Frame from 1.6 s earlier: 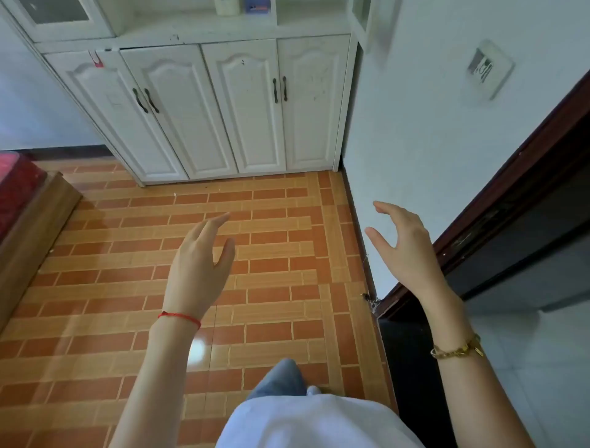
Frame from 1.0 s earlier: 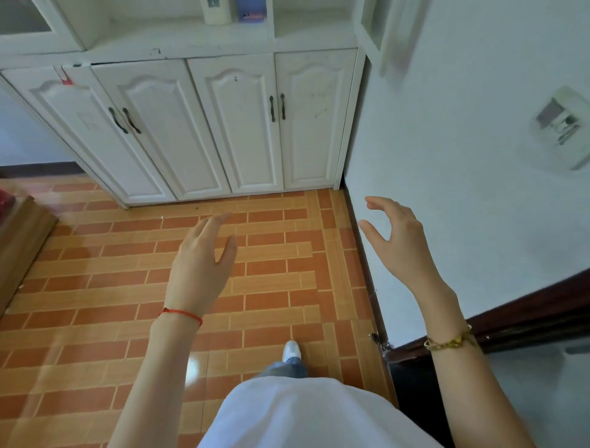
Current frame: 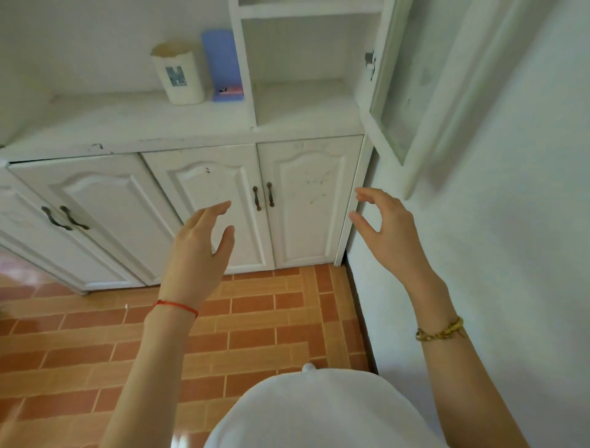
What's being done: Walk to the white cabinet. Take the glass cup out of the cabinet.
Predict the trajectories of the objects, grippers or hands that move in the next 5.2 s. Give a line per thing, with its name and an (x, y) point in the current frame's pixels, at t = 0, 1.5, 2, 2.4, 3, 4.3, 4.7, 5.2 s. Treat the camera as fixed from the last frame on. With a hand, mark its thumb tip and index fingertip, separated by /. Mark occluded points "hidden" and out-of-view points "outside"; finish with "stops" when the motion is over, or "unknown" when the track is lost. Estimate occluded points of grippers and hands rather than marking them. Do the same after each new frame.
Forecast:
clear glass cup: hidden outside outside outside outside outside (274, 11) (269, 88)
left hand: (231, 228)/(228, 204) outside outside outside outside outside (202, 48)/(200, 28) (200, 134)/(194, 120)
right hand: (351, 213)/(356, 189) outside outside outside outside outside (262, 27)/outside (262, 101)/(270, 72)

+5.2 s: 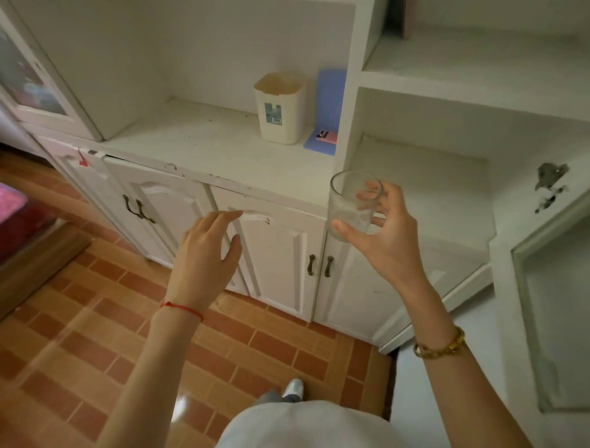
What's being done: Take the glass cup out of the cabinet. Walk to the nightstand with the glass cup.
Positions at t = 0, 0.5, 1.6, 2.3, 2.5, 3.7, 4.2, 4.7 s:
clear glass cup: (353, 205) (317, 241) (82, 216) outside outside outside hidden hidden
left hand: (236, 237)/(239, 213) (215, 296)/(215, 270) outside outside outside outside unknown
right hand: (333, 224)/(364, 185) (301, 264)/(320, 222) (68, 233)/(67, 195) outside outside outside unknown

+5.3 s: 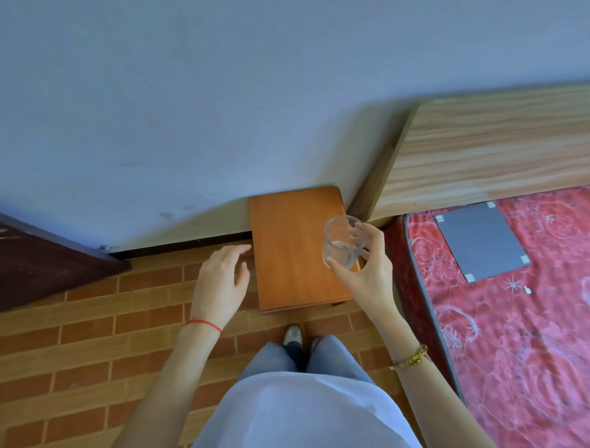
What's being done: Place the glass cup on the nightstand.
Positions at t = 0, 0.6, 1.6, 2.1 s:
clear glass cup: (343, 243) (323, 214) (300, 211) (300, 212)
left hand: (242, 264)/(247, 249) (268, 238)/(267, 226) (272, 257)/(265, 246) (272, 257)/(265, 247)
right hand: (329, 259)/(358, 224) (312, 226)/(330, 200) (294, 220)/(305, 203) (293, 220)/(304, 205)

